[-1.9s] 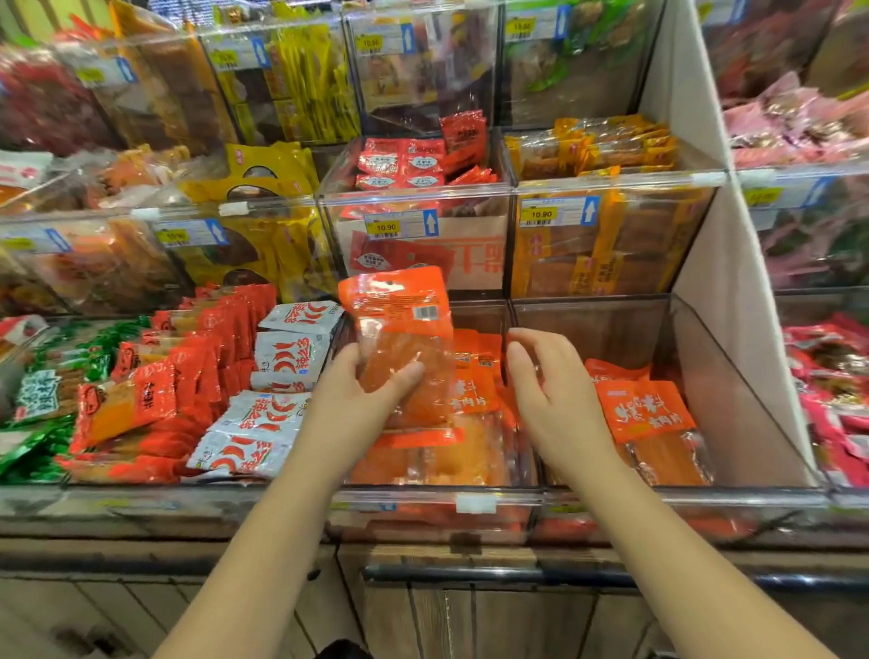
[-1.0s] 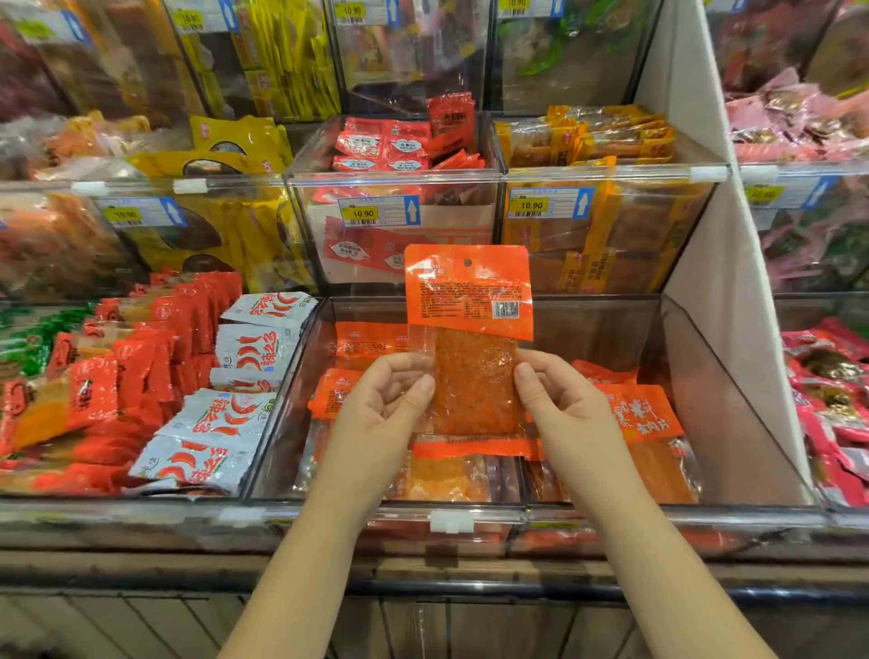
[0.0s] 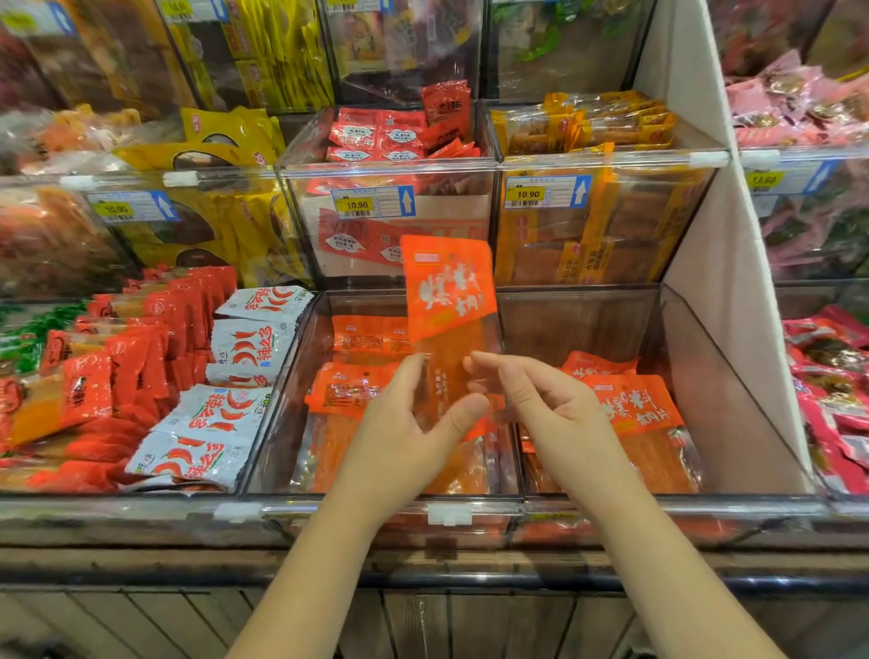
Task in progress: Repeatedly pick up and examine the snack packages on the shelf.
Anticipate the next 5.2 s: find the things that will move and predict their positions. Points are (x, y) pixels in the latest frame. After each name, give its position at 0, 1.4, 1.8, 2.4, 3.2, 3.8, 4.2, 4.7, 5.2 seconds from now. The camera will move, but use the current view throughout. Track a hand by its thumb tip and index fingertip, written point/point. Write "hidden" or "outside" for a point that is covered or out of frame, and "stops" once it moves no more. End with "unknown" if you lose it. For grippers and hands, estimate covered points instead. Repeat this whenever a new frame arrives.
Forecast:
orange snack packet: (451, 340) (458, 351) (487, 360) (610, 365) (598, 398) (607, 389) stops
orange snack packet: (339, 424) (339, 424) (339, 424) (339, 424) (339, 424) (341, 449) (332, 380) (463, 369) (457, 370)
left hand: (476, 392)/(468, 355) (402, 360)/(435, 349) (444, 384)/(443, 355) (622, 473)/(515, 355) (569, 466)/(534, 387) (384, 440)/(323, 390) (351, 360)/(309, 318) (439, 370)/(435, 363) (424, 371)/(435, 369)
right hand: (503, 369)/(473, 355) (516, 362)/(493, 371) (475, 392)/(516, 301) (579, 382)/(612, 349) (578, 367)/(578, 360) (452, 392)/(504, 332) (468, 363)/(497, 328) (485, 372)/(475, 354) (499, 366)/(478, 359)

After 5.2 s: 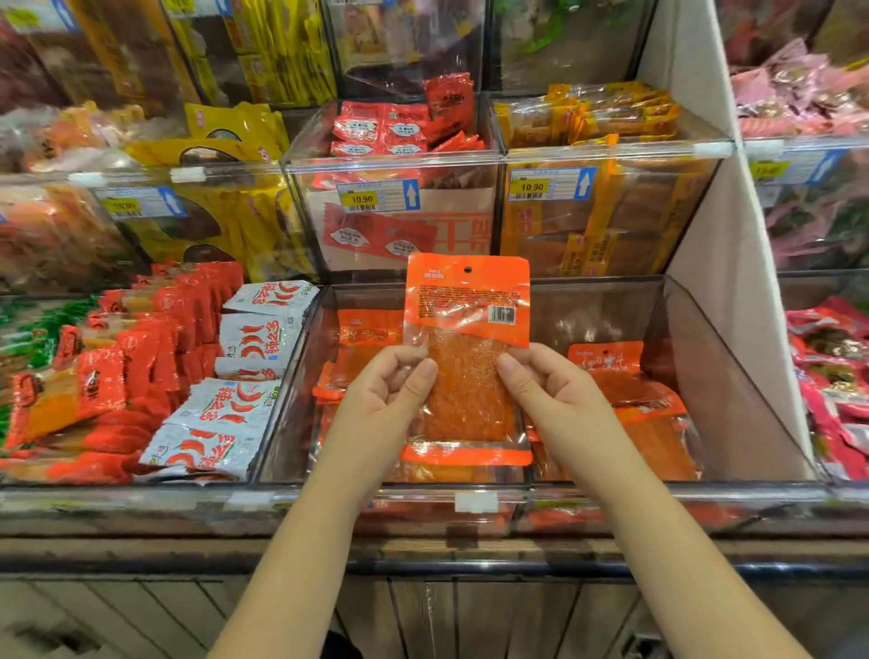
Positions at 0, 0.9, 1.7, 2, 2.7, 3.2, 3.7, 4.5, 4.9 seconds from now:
orange snack packet: (467, 359) (491, 337) (463, 335) (462, 335) (473, 353) (565, 380) (559, 402) (557, 382) (557, 382)
orange snack packet: (448, 473) (448, 473) (448, 473) (448, 473) (448, 473) (448, 473) (448, 473) (448, 473) (422, 437)
left hand: (432, 362)/(443, 360) (480, 392)/(467, 352) (416, 356)/(430, 333) (419, 359)/(431, 335) (442, 375)/(440, 358) (622, 462)/(527, 356) (624, 466)/(525, 360) (444, 431)/(375, 385) (428, 422)/(391, 411)
right hand: (506, 357)/(484, 350) (517, 351)/(491, 346) (508, 363)/(503, 332) (508, 363)/(502, 337) (482, 384)/(494, 314) (548, 393)/(566, 357) (542, 388)/(559, 387) (480, 377)/(510, 326) (482, 378)/(510, 323)

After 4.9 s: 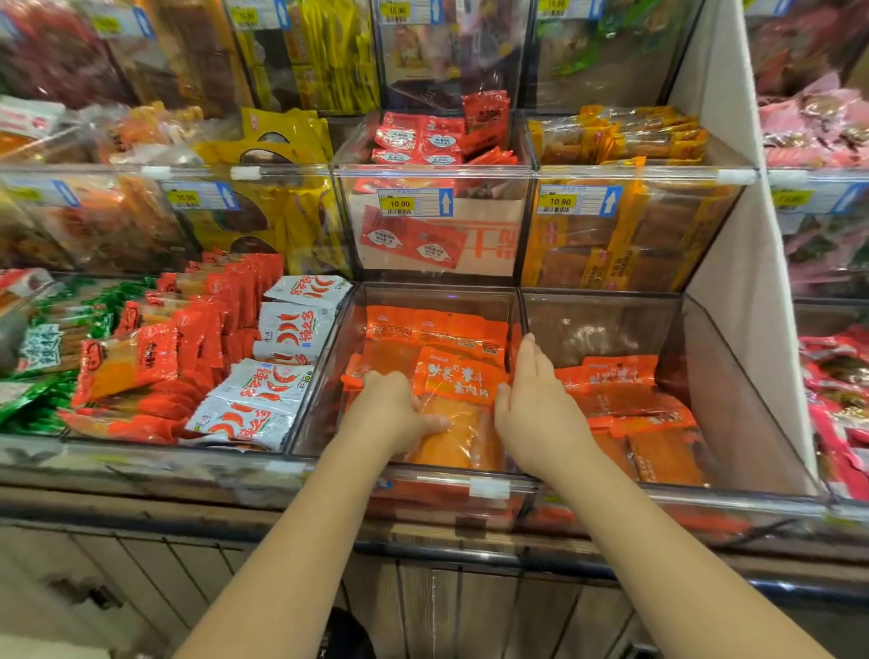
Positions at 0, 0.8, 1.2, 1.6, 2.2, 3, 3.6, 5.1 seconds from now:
orange snack packet: (455, 410) (453, 337) (453, 335) (471, 339) (443, 324) (448, 336) (569, 322) (626, 385)
left hand: (447, 415)/(413, 402) (420, 354)/(432, 347) (423, 358)/(431, 351) (444, 370)/(435, 348) (424, 357)/(425, 327) (410, 348)/(432, 337) (482, 389)/(480, 349) (476, 434)/(423, 392)
right hand: (501, 377)/(530, 329) (492, 359)/(481, 351) (490, 359)/(482, 347) (496, 353)/(488, 337) (486, 371)/(500, 323) (489, 368)/(491, 348) (583, 342)/(588, 294) (486, 384)/(528, 335)

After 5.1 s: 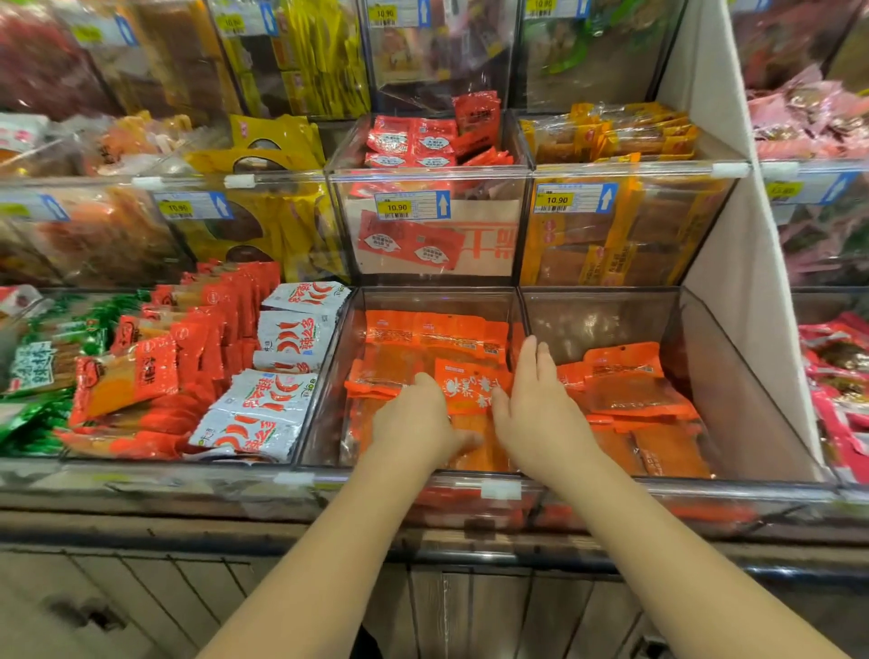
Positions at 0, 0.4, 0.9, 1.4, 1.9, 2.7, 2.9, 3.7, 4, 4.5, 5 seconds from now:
orange snack packet: (471, 414) (483, 393) (477, 345) (480, 328) (484, 327) (470, 324) (472, 324) (518, 339) (589, 356) (577, 382) (580, 371)
left hand: (483, 435)/(428, 395) (466, 398)/(443, 393) (437, 361)/(435, 352) (441, 364)/(446, 356) (440, 368)/(422, 358) (433, 361)/(430, 335) (419, 356)/(425, 335) (439, 371)/(442, 358) (627, 460)/(548, 362) (642, 464)/(550, 358) (443, 350)/(424, 340)
right hand: (491, 385)/(531, 333) (511, 369)/(532, 334) (502, 361)/(497, 344) (510, 353)/(491, 351) (511, 357)/(491, 347) (503, 370)/(504, 339) (507, 372)/(506, 350) (515, 364)/(529, 305) (568, 373)/(581, 343) (551, 385)/(567, 389) (548, 335)/(552, 321)

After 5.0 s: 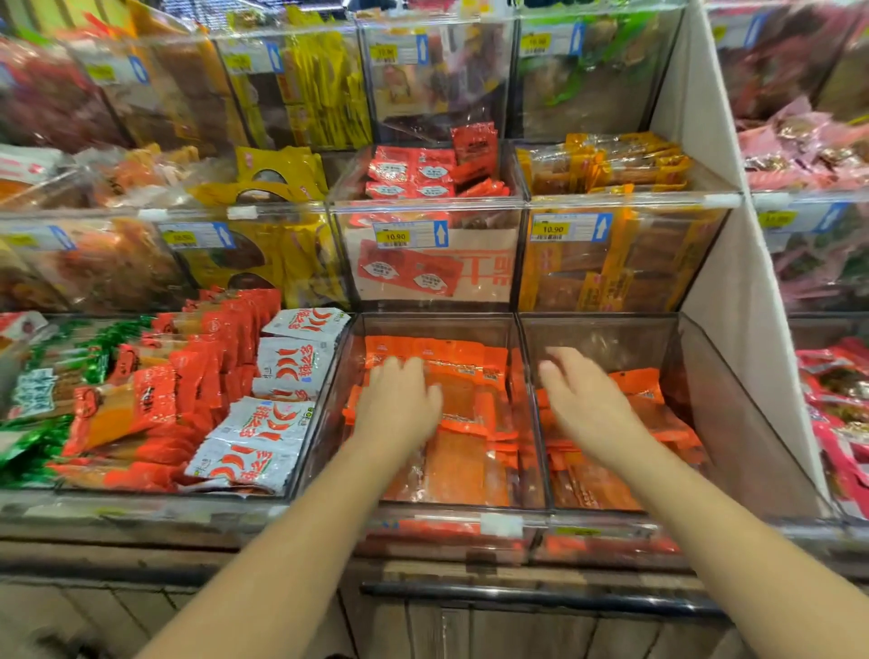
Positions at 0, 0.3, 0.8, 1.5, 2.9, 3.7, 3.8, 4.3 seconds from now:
orange snack packet: (468, 390) (463, 386) (443, 355) (474, 370) (437, 364) (477, 375) (476, 372) (543, 354)
left hand: (440, 378)/(422, 367) (462, 402)/(405, 368) (431, 367)/(411, 353) (447, 399)/(448, 391) (473, 411)/(461, 379) (432, 393)/(441, 372) (430, 394)/(442, 374) (450, 411)/(448, 389)
right hand: (545, 363)/(549, 349) (488, 409)/(527, 355) (497, 405)/(528, 356) (508, 375)/(497, 360) (503, 388)/(469, 385) (516, 384)/(507, 375) (515, 386)/(505, 374) (565, 366)/(577, 313)

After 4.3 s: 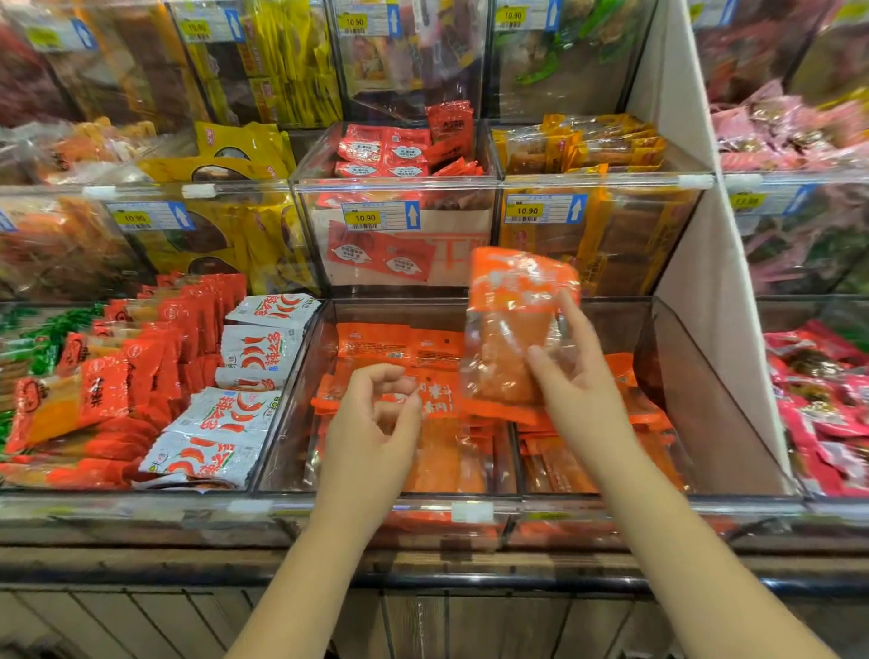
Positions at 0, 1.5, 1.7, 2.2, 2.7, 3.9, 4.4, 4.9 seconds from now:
orange snack packet: (516, 337) (555, 387) (555, 387) (555, 387) (555, 387) hidden hidden hidden
orange snack packet: (441, 435) (441, 435) (430, 431) (422, 360) (432, 358) (435, 356) (430, 339) (435, 348)
left hand: (422, 397)/(419, 374) (439, 445)/(379, 391) (428, 445)/(388, 412) (403, 363)/(385, 371) (406, 378)/(411, 367) (431, 395)/(437, 361) (400, 380)/(404, 342) (403, 380)/(411, 350)
right hand: (540, 350)/(552, 296) (471, 396)/(505, 343) (473, 395)/(502, 341) (466, 372)/(479, 332) (487, 375)/(473, 365) (485, 378)/(474, 354) (478, 389)/(479, 362) (487, 380)/(484, 350)

